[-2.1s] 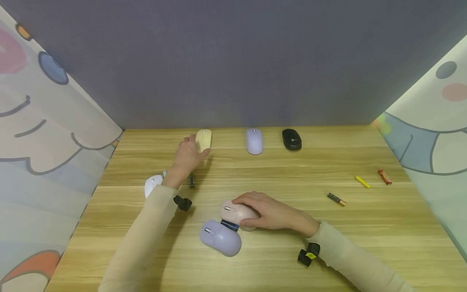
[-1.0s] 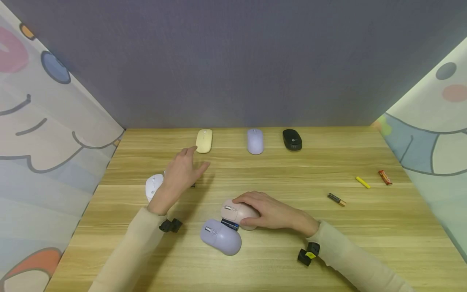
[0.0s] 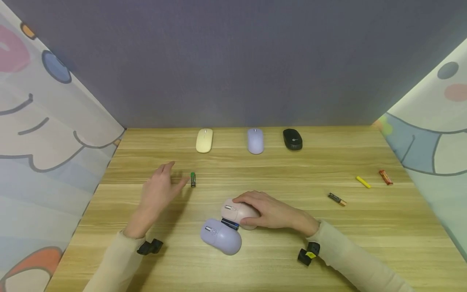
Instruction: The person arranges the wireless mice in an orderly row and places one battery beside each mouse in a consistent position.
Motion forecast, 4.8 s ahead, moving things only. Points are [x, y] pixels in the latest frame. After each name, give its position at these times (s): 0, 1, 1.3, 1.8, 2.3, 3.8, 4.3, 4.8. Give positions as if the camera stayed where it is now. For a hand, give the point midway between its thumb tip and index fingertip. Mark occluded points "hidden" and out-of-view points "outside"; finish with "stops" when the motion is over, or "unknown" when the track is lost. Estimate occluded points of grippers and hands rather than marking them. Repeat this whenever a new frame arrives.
white wireless mouse: [155, 185] [158, 184] [159, 184] [157, 184] [157, 185] [181, 170] [193, 168] [202, 165]
left hand: [175, 172] [158, 183] [157, 184] [153, 187] [153, 187] [177, 171] [190, 168] [200, 165]

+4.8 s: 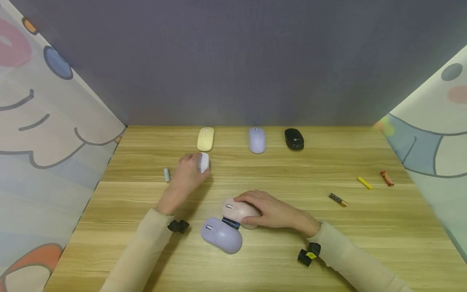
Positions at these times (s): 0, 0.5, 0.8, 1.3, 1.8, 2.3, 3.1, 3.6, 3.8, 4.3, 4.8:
pink wireless mouse: [240, 213] [240, 213] [240, 213] [240, 213] [240, 213] [240, 213] [240, 213] [239, 213] [239, 212] [239, 212] [244, 196]

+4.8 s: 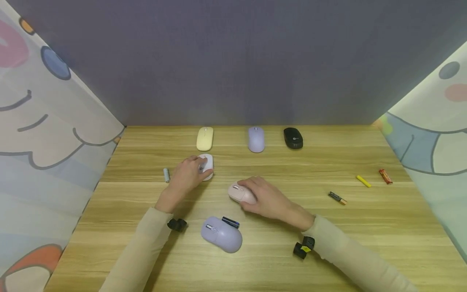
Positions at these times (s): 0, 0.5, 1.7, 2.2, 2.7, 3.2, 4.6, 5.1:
pink wireless mouse: [244, 195] [248, 182] [259, 167] stops
right hand: [239, 197] [244, 184] [257, 166] [257, 165] [257, 164] [258, 165] [257, 167] [243, 180]

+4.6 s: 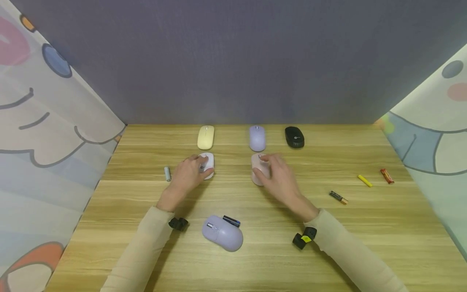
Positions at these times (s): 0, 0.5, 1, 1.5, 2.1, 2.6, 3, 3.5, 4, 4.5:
blue and black battery: [231, 221] [231, 221] [231, 221] [231, 221] hidden hidden hidden hidden hidden [233, 200]
right hand: [258, 165] [244, 179] [230, 198] [218, 228] [217, 239] [217, 242] [216, 241] [214, 241] [215, 238] [214, 236]

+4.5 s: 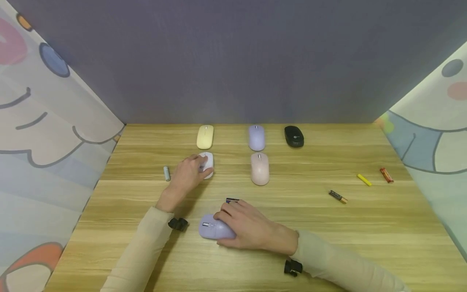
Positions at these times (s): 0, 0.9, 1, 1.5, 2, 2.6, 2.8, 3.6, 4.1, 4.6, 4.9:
large purple wireless mouse: [218, 228] [221, 222] [222, 218] [240, 199] [256, 187] [273, 174] [278, 171] [294, 165] [299, 163] stops
blue and black battery: [233, 200] [240, 151] stops
right hand: [214, 236] [217, 227] [219, 223] [238, 202] [255, 189] [274, 176] [279, 173] [298, 165] [305, 164] stops

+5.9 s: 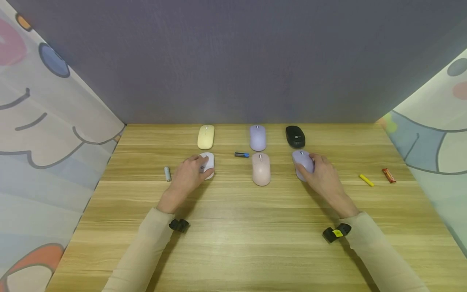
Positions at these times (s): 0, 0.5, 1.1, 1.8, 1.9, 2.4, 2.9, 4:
yellow battery: [366, 180] [366, 180] [366, 180] [365, 179] [365, 179] [364, 178] [363, 177] [351, 169]
right hand: [308, 161] [310, 159] [326, 160] [353, 166] [356, 168] [364, 175] [368, 178] [356, 169]

